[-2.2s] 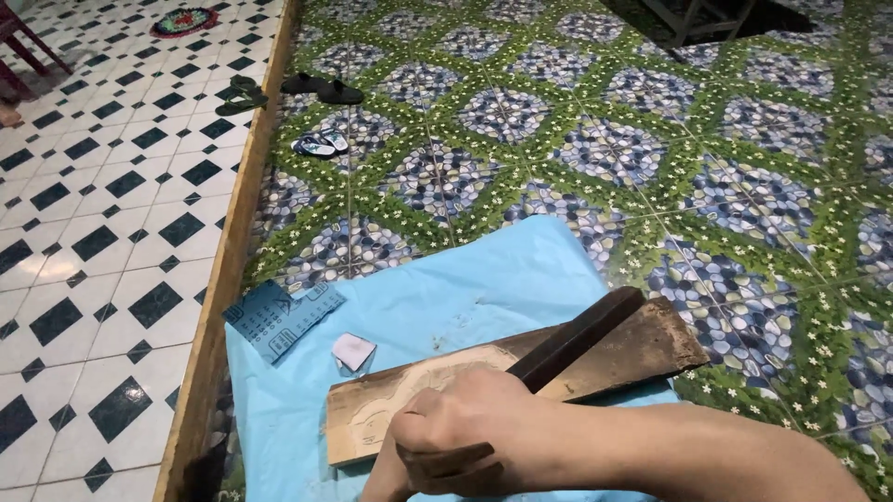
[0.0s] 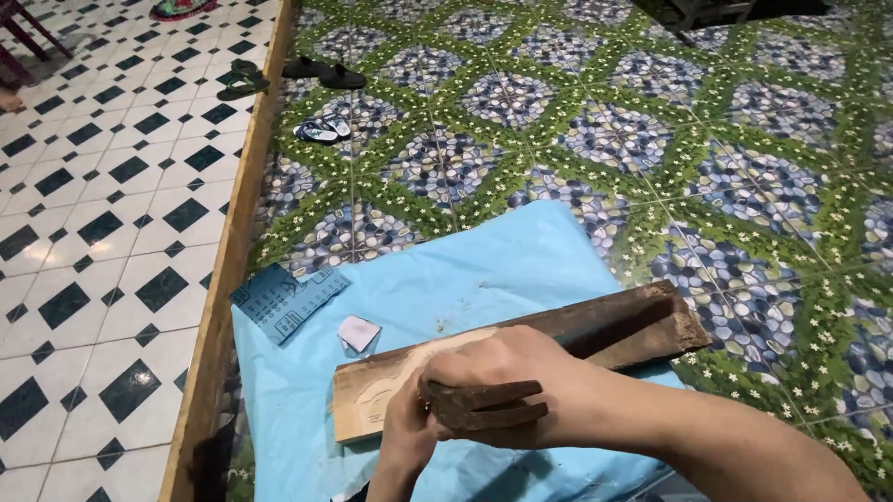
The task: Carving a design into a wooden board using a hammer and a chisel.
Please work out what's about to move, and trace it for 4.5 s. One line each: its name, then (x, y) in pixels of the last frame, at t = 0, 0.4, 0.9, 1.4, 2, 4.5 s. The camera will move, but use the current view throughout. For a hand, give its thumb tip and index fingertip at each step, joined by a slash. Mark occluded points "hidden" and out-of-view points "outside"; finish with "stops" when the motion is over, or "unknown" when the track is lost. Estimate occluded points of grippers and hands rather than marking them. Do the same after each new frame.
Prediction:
claw hammer with dark handle: (561, 351) (542, 353) (544, 349) (537, 351) (529, 356) (537, 356)
right hand: (466, 390)/(465, 392) (433, 408)/(441, 398) (346, 383)/(345, 389) (337, 405)/(342, 414) (427, 414)/(441, 410) (451, 375)/(463, 373)

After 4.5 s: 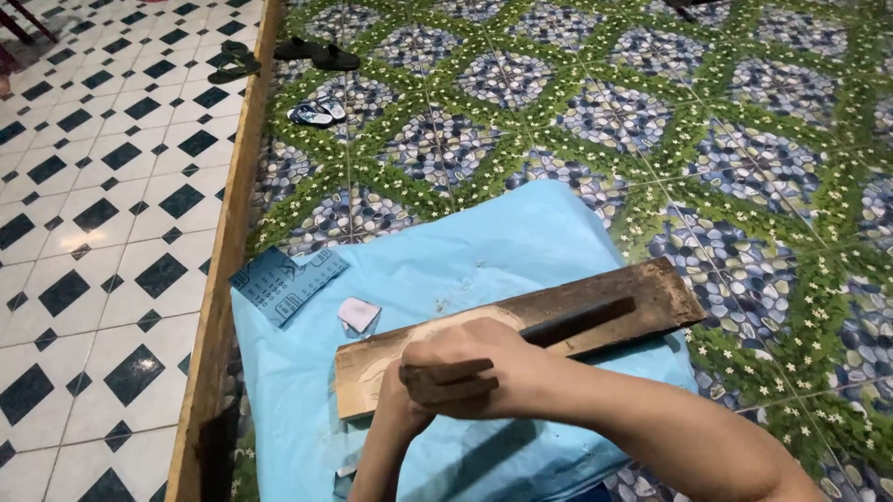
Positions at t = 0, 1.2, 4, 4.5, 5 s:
claw hammer with dark handle: (530, 336) (514, 343) (513, 321) (497, 328) (512, 325)
left hand: (446, 379)/(449, 357) (427, 364)/(429, 354) unknown
right hand: (445, 355)/(457, 353) (407, 365)/(425, 367) (382, 332)/(449, 356) (394, 375)/(386, 369) (401, 376)/(415, 362)

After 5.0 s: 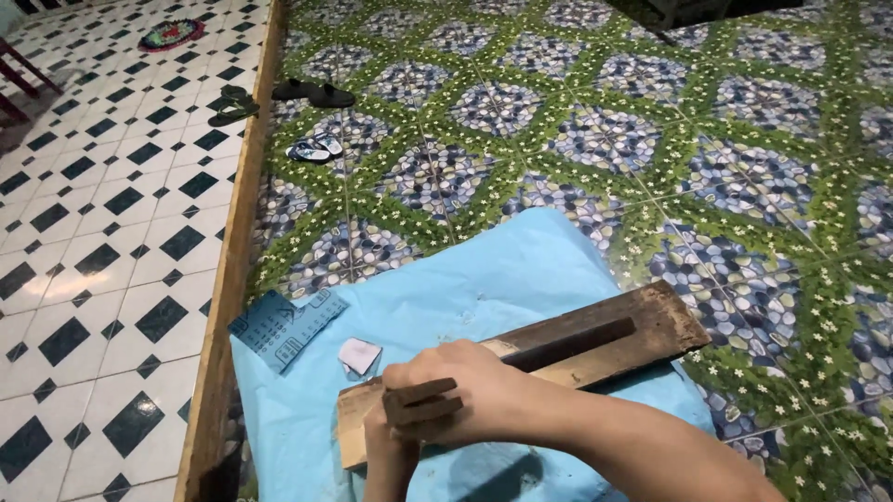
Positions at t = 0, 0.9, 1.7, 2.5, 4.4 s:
claw hammer with dark handle: (513, 361) (512, 361) (514, 354) (540, 344) (523, 336)
left hand: (402, 450)/(405, 417) (410, 415)/(412, 412) (412, 390)/(399, 374) (425, 379)/(428, 378) (444, 357)/(428, 365)
right hand: (403, 421)/(417, 404) (404, 415)/(415, 404) (415, 402)/(425, 397) (422, 394)/(432, 382) (379, 350)/(405, 337)

